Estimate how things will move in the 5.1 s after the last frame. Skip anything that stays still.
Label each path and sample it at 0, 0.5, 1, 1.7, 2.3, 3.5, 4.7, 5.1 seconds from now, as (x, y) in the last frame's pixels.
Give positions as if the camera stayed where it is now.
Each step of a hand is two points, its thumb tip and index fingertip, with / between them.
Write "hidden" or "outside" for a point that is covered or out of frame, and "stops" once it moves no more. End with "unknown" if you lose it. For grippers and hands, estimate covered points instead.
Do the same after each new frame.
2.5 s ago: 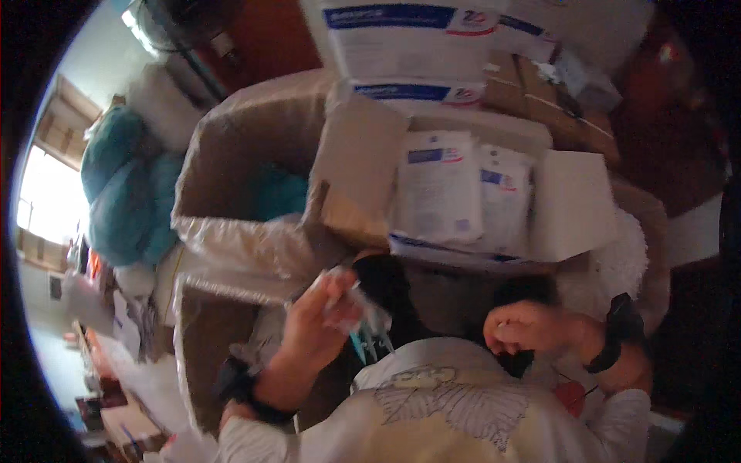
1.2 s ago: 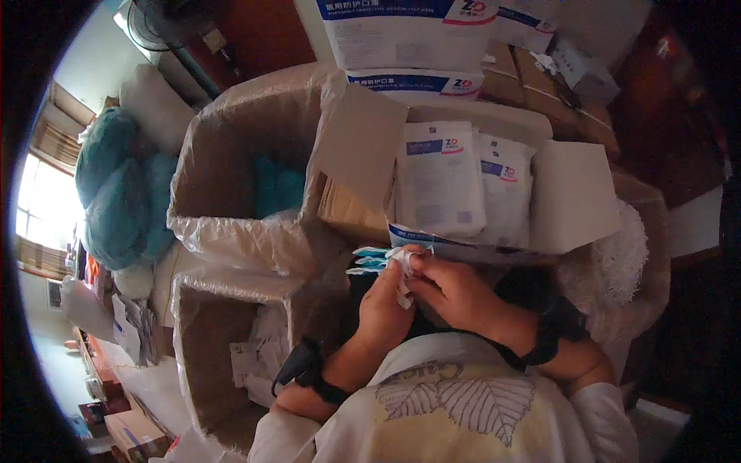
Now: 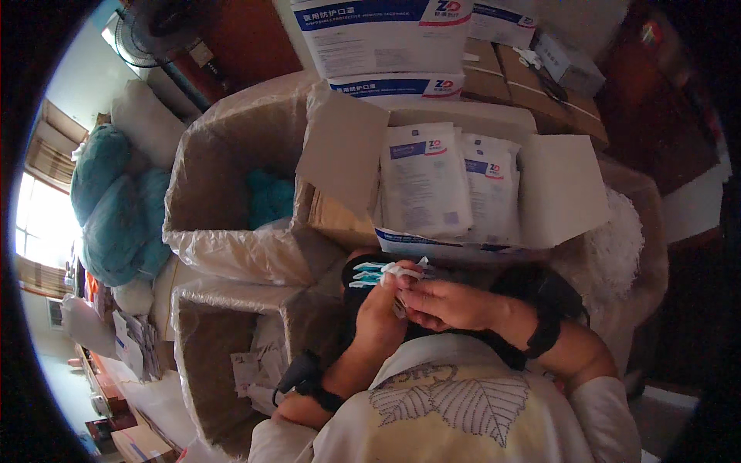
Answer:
bunch of teal face masks: (376, 275) (436, 321) (324, 263) (368, 265) (395, 340) (401, 263) (386, 267) (401, 287)
left hand: (386, 275)/(409, 267) (396, 325)/(425, 333) (325, 265)/(346, 264) (353, 261)/(382, 253) (343, 294)/(373, 313) (349, 265)/(374, 256) (371, 269)/(400, 264) (361, 281)/(384, 283)
right hand: (408, 299)/(411, 317) (445, 382)/(431, 372) (473, 338)/(475, 355) (395, 309)/(403, 308) (458, 371)/(471, 372) (397, 297)/(397, 289) (394, 295)/(392, 285) (415, 327)/(428, 321)

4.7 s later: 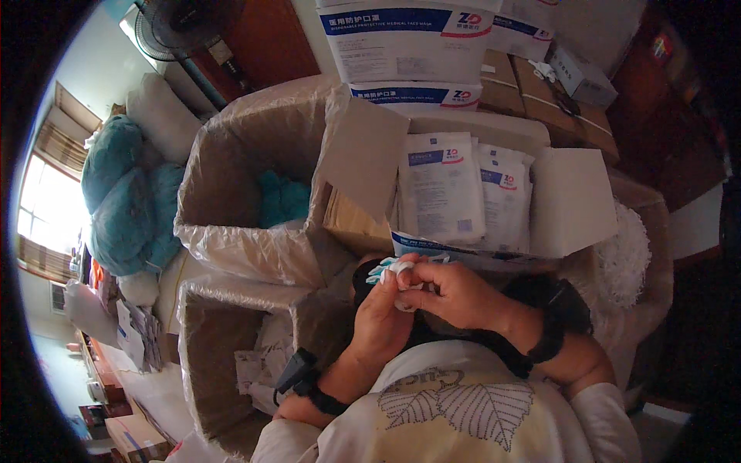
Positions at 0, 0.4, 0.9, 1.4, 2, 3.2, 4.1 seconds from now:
bunch of teal face masks: (399, 270) (412, 291) (381, 320) (413, 309) (421, 305) (427, 347) (429, 342)
left hand: (385, 272)/(413, 267) (374, 283)/(397, 286) (326, 297)/(344, 302) (343, 283)/(361, 284) (378, 267)/(398, 274) (426, 322)/(433, 315) (418, 315)/(417, 316)
right hand: (407, 297)/(405, 288) (425, 330)/(438, 325) (495, 347)/(498, 355) (447, 312)/(456, 273) (419, 324)/(408, 298) (440, 332)/(428, 308) (448, 327)/(443, 312)

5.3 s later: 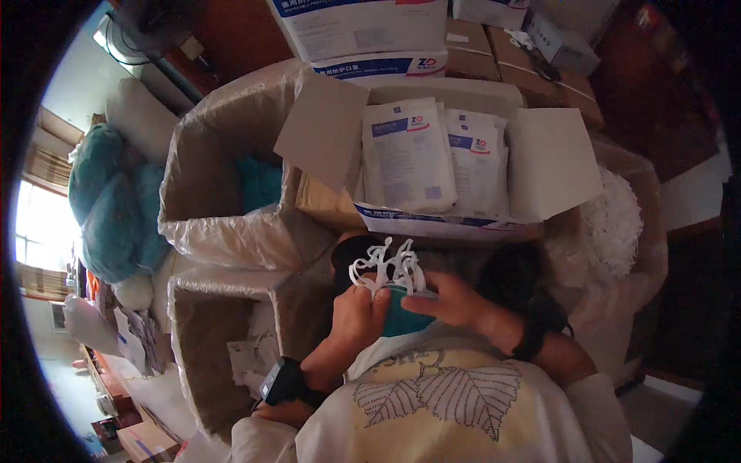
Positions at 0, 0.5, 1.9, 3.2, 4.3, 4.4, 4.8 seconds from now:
bunch of teal face masks: (401, 311) (388, 311) (329, 326) (402, 327) (451, 360) (452, 360) (399, 328)
bunch of white ear straps: (388, 266) (443, 248) (450, 280) (439, 290) (520, 326) (523, 326) (567, 276)
left hand: (387, 292)/(380, 282) (363, 282)/(358, 287) (369, 287)/(394, 295) (381, 277)/(388, 274) (452, 338)/(448, 340) (453, 337)/(449, 340) (364, 287)/(387, 305)
right hand: (407, 299)/(403, 282) (446, 234)/(432, 242) (424, 305)/(397, 272) (436, 306)/(433, 289) (524, 328)/(508, 357) (525, 330)/(510, 357) (574, 270)/(563, 290)

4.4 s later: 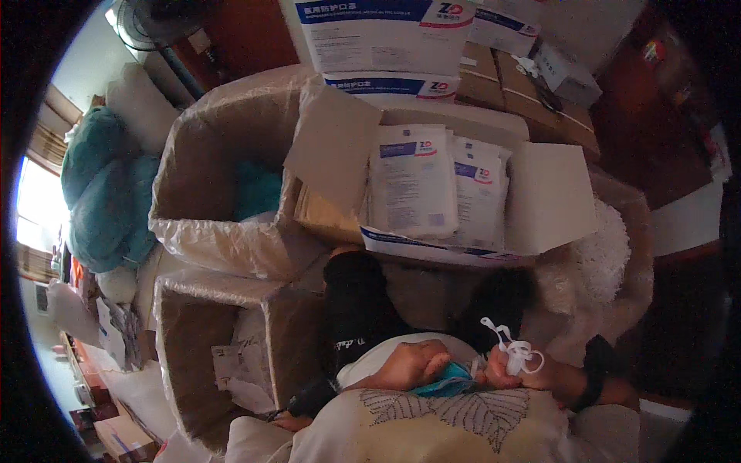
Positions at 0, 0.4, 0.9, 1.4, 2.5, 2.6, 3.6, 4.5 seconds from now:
bunch of teal face masks: (445, 380) (392, 346) (235, 214) hidden hidden hidden hidden hidden
bunch of white ear straps: (515, 351) (558, 304) hidden hidden hidden hidden hidden hidden
thick stack of white mask packets: (413, 179) (413, 179) (413, 179) (413, 179) (468, 160) (477, 151) (457, 192) (470, 191)
left hand: (447, 359)/(442, 361) (360, 305)/(381, 324) (215, 214)/(226, 210) (305, 203)/(301, 184) (383, 231)/(387, 221) (383, 224)/(387, 211) (415, 194)/(414, 172) (389, 281)/(390, 266)
right hand: (517, 355)/(500, 379) (565, 300)/(553, 318) (635, 250)/(629, 248) (483, 197)/(480, 198) (500, 176)/(496, 177) (514, 168)/(504, 165) (497, 240)/(503, 210) (486, 263)/(475, 250)

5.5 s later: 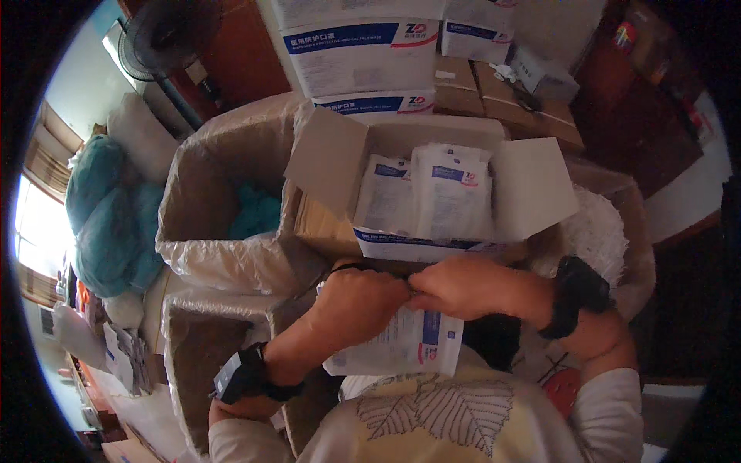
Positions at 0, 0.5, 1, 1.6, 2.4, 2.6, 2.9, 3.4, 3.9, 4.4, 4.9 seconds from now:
thin bunch of white mask packets: (396, 339) (395, 338) (400, 355) (397, 344) (391, 344) (383, 344) (387, 345) (390, 350) (385, 347) (334, 303) (390, 318)
left hand: (393, 300)/(387, 297) (397, 305)/(392, 304) (399, 316)/(402, 327) (389, 306)/(386, 301) (390, 302)/(386, 310) (383, 299)/(381, 309) (383, 302)/(383, 302) (391, 315)/(388, 310) (372, 308)/(378, 319) (296, 290)/(297, 289) (379, 326)/(375, 316)
right hand: (418, 303)/(429, 294) (411, 312)/(424, 301) (414, 326)/(422, 314) (421, 308)/(428, 289) (431, 336)/(433, 328) (436, 370)/(435, 363) (432, 327)/(439, 316) (419, 315)/(425, 305) (440, 352)/(440, 341) (471, 283)/(474, 277) (408, 296)/(414, 283)

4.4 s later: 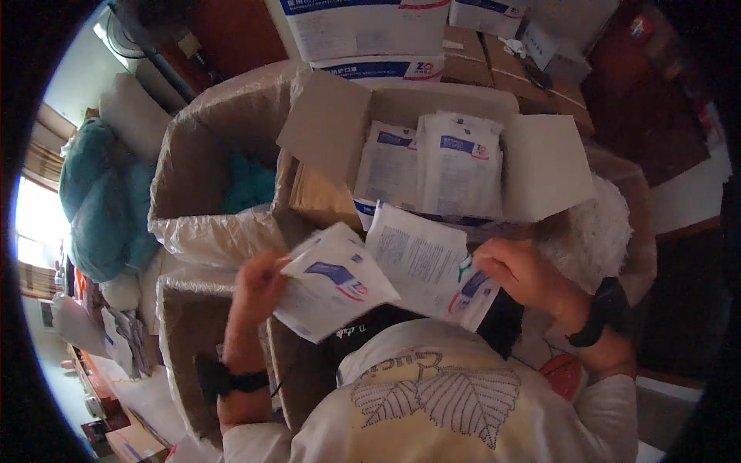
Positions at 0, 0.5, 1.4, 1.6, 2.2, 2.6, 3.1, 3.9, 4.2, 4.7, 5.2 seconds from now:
thin bunch of white mask packets: (331, 284) (393, 302) (387, 335) (365, 308) (383, 317) (388, 335) (383, 335) (379, 294) (382, 295) (379, 302) (376, 299)
single teal face mask: hidden hidden hidden hidden hidden (392, 315) (386, 319) (379, 300) (382, 301) (446, 346) (413, 350)
left hand: (290, 270)/(291, 269) (380, 311)/(376, 300) (387, 300)/(385, 300) (350, 280)/(356, 285) (378, 293)/(373, 290) (363, 294)/(361, 303) (352, 301)/(353, 306) (351, 300)/(350, 293) (355, 301)/(355, 295) (355, 311)/(354, 301) (361, 311)/(363, 301)
right hand: (480, 265)/(483, 259) (413, 279)/(420, 265) (410, 306)/(409, 298) (430, 333)/(423, 325) (402, 301)/(409, 266) (416, 303)/(430, 298) (449, 287)/(455, 284) (387, 310)/(385, 299) (395, 292)/(394, 287) (412, 301)/(410, 292) (385, 309)/(392, 301)

